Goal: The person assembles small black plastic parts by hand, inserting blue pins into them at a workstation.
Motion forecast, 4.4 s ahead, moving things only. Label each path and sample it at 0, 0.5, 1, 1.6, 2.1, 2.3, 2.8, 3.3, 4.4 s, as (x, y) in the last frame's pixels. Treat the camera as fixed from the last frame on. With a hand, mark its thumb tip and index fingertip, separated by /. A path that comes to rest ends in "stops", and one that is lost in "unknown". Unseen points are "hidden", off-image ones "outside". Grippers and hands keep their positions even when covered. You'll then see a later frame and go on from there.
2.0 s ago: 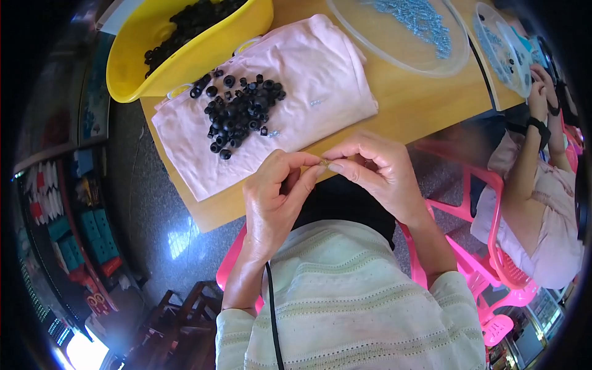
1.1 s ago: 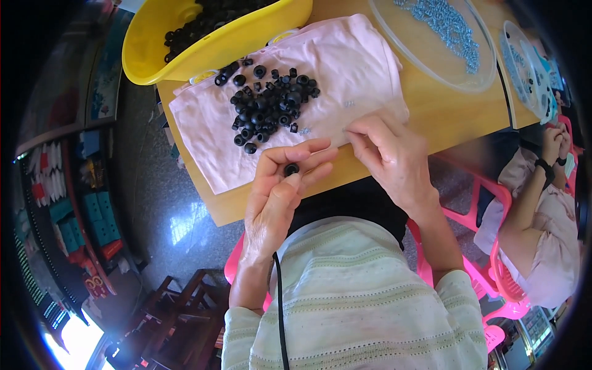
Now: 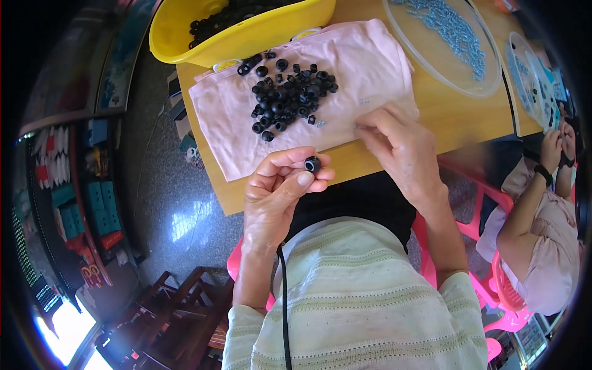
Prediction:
round black plastic housing: (313, 165) (314, 160) (320, 160) (316, 162) (295, 166) (299, 173) (304, 174) (300, 178) (315, 182)
small black plastic plunger: (312, 119) (312, 119) (312, 119) (312, 119) (312, 119) (312, 119) (311, 119) (305, 166) (316, 182)
small bluish metal spring: hidden (344, 153) (341, 159) (316, 162) (298, 165) (301, 172) (306, 173) (302, 176) hidden
small bluish metal spring: (322, 123) (322, 123) (322, 123) (322, 123) (322, 123) (334, 122) (338, 120) (343, 117) (343, 117)
small bluish metal spring: (319, 124) (319, 124) (319, 124) (319, 124) (319, 124) (331, 123) (336, 121) (340, 119) (340, 119)
left hand: (306, 174)/(306, 148) (311, 171)/(309, 149) (318, 169)/(311, 150) (315, 172)/(307, 153) (292, 173)/(285, 158) (298, 179)/(290, 162) (304, 180)/(294, 165) (296, 185)/(291, 168) (310, 189)/(309, 177)
right hand: (365, 131)/(366, 123) (351, 160)/(353, 149) (350, 166)/(348, 151) (342, 184)/(329, 147) (336, 133)/(334, 121) (343, 129)/(345, 121) (328, 134)/(329, 124) (322, 167)/(320, 156) (328, 189)/(321, 171)

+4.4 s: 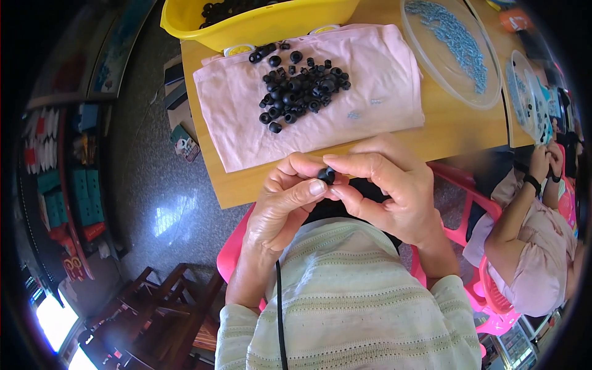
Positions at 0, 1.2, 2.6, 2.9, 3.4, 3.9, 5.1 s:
small bluish metal spring: (355, 115) (351, 122) (346, 135) (348, 133) hidden hidden (362, 130)
small bluish metal spring: (352, 116) (349, 122) (346, 132) (340, 129) (344, 128) stops
right hand: (337, 184)/(335, 164) (359, 136)/(363, 122) (356, 136)/(353, 132) (357, 139)/(359, 131) (376, 130)/(385, 128) (373, 132)/(378, 130) (367, 139)/(372, 132)

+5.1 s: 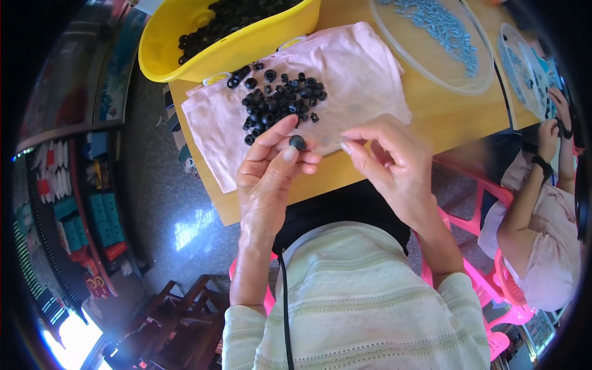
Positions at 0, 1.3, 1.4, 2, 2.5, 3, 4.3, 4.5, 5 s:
round black plastic housing: (297, 143) (285, 155) (288, 158) (308, 172) (309, 174) (313, 181) (315, 176) (321, 180) (320, 183)
small black plastic plunger: hidden (353, 109) (352, 102) (346, 85) (346, 85) (346, 85) (340, 139) (322, 173) (317, 180)
small bluish metal spring: (342, 140) (352, 125) (352, 125) (352, 125) (336, 154) hidden (315, 175) (322, 179) hidden
left hand: (289, 149)/(293, 128) (286, 161)/(281, 148) (288, 164)/(283, 150) (302, 175)/(299, 167) (305, 181)/(301, 166) (312, 190)/(308, 173) (311, 185)/(305, 170) (317, 190)/(309, 173) (314, 193)/(310, 179)
right hand: (349, 148)/(352, 141) (365, 124)/(366, 118) (367, 112)/(367, 106) (369, 128)/(372, 121) (349, 158)/(352, 147) (332, 190)/(326, 176) (351, 138)/(347, 132) (338, 174)/(331, 162) (333, 180)/(326, 172)

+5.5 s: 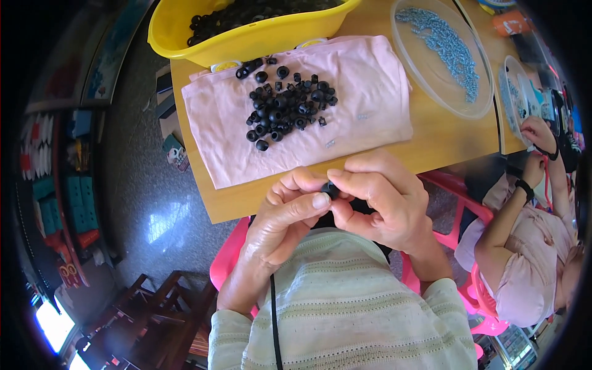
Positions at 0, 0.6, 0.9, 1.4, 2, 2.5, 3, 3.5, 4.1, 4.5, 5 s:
round black plastic housing: (329, 190) (319, 172) outside hidden hidden hidden hidden hidden hidden hidden hidden
round black plastic housing: (262, 145) (262, 145) (262, 145) (262, 145) (262, 145) (263, 161) (298, 189) (313, 195) (301, 175) (301, 176) (308, 183)
small black plastic plunger: (322, 121) (322, 121) (322, 121) (322, 121) (322, 121) (322, 121) (322, 121) (322, 121) (322, 121) (321, 120) (322, 175)
small bluish metal spring: (330, 143) (330, 143) (330, 143) (330, 143) (330, 143) (329, 144) (322, 188) (315, 182) (306, 176) (306, 177) (313, 181)
left hand: (319, 198)/(316, 184) (315, 180)/(306, 165) outside outside (253, 158)/(250, 147) (262, 170)/(256, 156) (298, 198)/(292, 176) (311, 207)/(309, 184) (302, 190)/(296, 169) (301, 188)/(296, 169) (305, 193)/(300, 173)
right hand: (337, 197)/(337, 177) (335, 189)/(336, 161) (354, 165)/(353, 138) (366, 148)/(368, 136) (340, 146)/(340, 139) (343, 150)/(341, 142) (330, 192)/(328, 178) (328, 207)/(322, 191) (336, 150)/(334, 132) (334, 126)/(331, 117) (333, 174)/(327, 164)

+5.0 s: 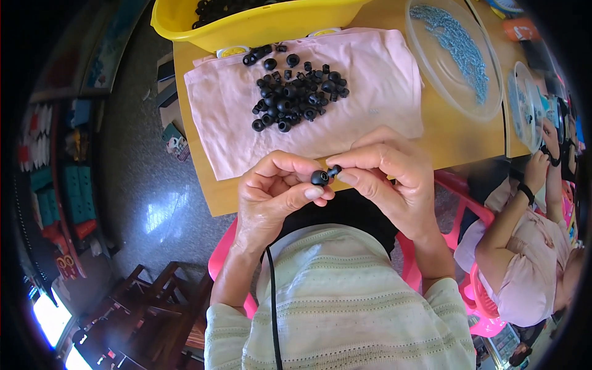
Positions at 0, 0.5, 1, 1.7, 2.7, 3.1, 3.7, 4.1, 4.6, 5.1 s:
round black plastic housing: (319, 179) (327, 188) (330, 183) (346, 182) hidden hidden hidden hidden hidden hidden
round black plastic housing: hidden hidden hidden hidden hidden hidden (343, 122) (326, 139) (329, 142) (333, 146)
small black plastic plunger: (334, 171) (336, 183) (336, 178) hidden hidden hidden hidden hidden hidden hidden
small bluish metal spring: (375, 109) (375, 109) (375, 109) (375, 109) hidden hidden (378, 132) hidden hidden hidden
left hand: (315, 189)/(310, 167) (323, 199)/(317, 181) (327, 194)/(318, 180) (338, 193)/(331, 180) (330, 57)/(336, 43) (319, 98)/(319, 84) (332, 127)/(329, 109) (314, 145)/(319, 123) unknown
right hand: (346, 170)/(340, 160) (345, 187)/(344, 176) (345, 190)/(346, 171) (350, 192)/(351, 179) (380, 132)/(383, 125) (387, 131)/(391, 122) (383, 142)/(391, 133) (376, 132)/(381, 124) (351, 158)/(356, 150) (354, 156)/(361, 152)

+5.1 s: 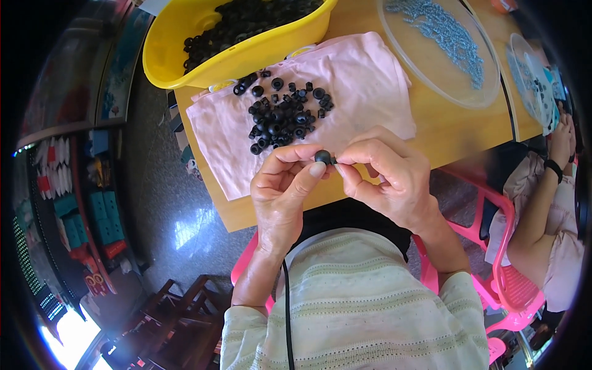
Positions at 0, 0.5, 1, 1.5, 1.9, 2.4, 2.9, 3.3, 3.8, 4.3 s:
round black plastic housing: (323, 158) (311, 162) (314, 167) (318, 187) (310, 186) (313, 183) (312, 181) (314, 179) (300, 177) (318, 186)
small black plastic plunger: (333, 160) (322, 164) (324, 169) (321, 179) (318, 187) (320, 184) (323, 182) (329, 162) (336, 136) (341, 100)
left hand: (319, 168)/(313, 147) (305, 172)/(299, 153) (311, 179)/(302, 158) (316, 195)/(313, 177) (307, 197)/(301, 182) (311, 194)/(304, 172) (310, 189)/(305, 173) (310, 190)/(306, 172) (306, 189)/(296, 171) (320, 197)/(313, 179)
right hand: (345, 165)/(348, 160) (332, 167)/(333, 161) (336, 175)/(331, 164) (337, 196)/(337, 187) (321, 196)/(325, 181) (319, 189)/(328, 180) (320, 194)/(332, 179) (314, 190)/(331, 178) (342, 146)/(343, 137) (371, 114)/(372, 108)

